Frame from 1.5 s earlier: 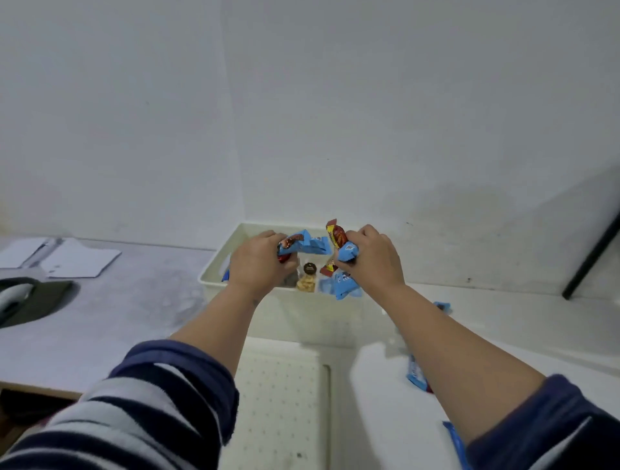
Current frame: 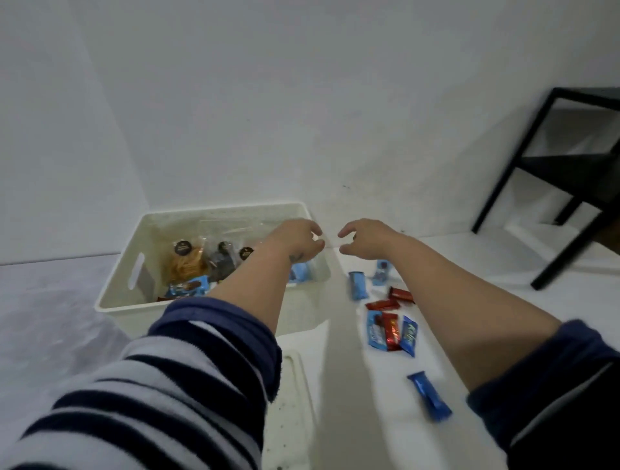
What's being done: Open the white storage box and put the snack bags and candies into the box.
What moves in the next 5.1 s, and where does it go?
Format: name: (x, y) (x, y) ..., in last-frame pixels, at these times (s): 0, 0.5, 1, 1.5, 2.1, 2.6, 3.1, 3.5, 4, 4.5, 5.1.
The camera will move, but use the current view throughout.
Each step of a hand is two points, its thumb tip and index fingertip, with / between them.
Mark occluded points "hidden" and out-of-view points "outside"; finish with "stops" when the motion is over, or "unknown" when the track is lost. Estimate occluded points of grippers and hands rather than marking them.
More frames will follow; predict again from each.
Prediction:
handful of mostly red candies: (384, 324) (384, 324) (382, 328) (403, 369) (400, 364) (389, 354) (392, 388) (394, 408) (345, 342) (169, 237) (169, 297)
handful of mostly blue candies: (409, 335) (409, 335) (409, 335) (409, 335) (424, 362) (414, 353) (432, 383) (435, 401) (396, 304) (230, 227) (196, 287)
left hand: (323, 241)/(319, 232) (391, 293)/(384, 282) (395, 314)/(377, 296) (413, 359)/(395, 337) (417, 364)/(394, 333) (406, 352)/(391, 335) (398, 381)/(386, 382) (401, 403)/(388, 402) (346, 320)/(328, 327) (179, 218)/(174, 230) (179, 248)/(175, 256)
right hand: (340, 247)/(340, 234) (403, 290)/(395, 283) (386, 289)/(378, 282) (451, 350)/(442, 330) (434, 378)/(433, 334) (418, 361)/(412, 337) (436, 384)/(436, 379) (442, 404)/(448, 402) (404, 305)/(408, 305) (226, 222)/(237, 222) (183, 255)/(186, 262)

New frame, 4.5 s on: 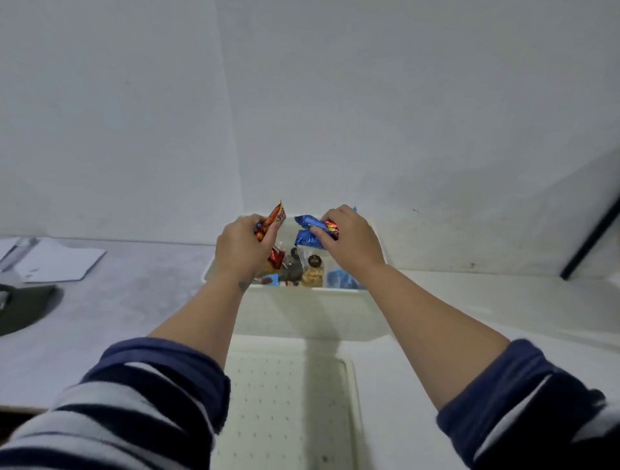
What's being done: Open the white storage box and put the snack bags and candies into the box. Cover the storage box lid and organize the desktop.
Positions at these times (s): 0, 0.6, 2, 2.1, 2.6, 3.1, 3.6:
handful of mostly red candies: (272, 231) (252, 285) hidden hidden hidden hidden hidden
handful of mostly blue candies: (316, 231) (275, 280) hidden hidden hidden hidden hidden
white perforated box lid: (276, 412) (276, 412) (259, 433) (259, 440) (275, 369) (298, 269) (307, 257)
left hand: (280, 218)/(272, 227) (266, 246)/(260, 253) outside/(119, 431) outside/(112, 441) (159, 431)/(117, 363) (223, 288)/(194, 263) (247, 262)/(220, 249)
right hand: (314, 226)/(321, 227) (269, 252)/(269, 259) (320, 469)/(358, 435) outside/(360, 442) (340, 426)/(390, 390) (352, 281)/(383, 266) (355, 258)/(377, 251)

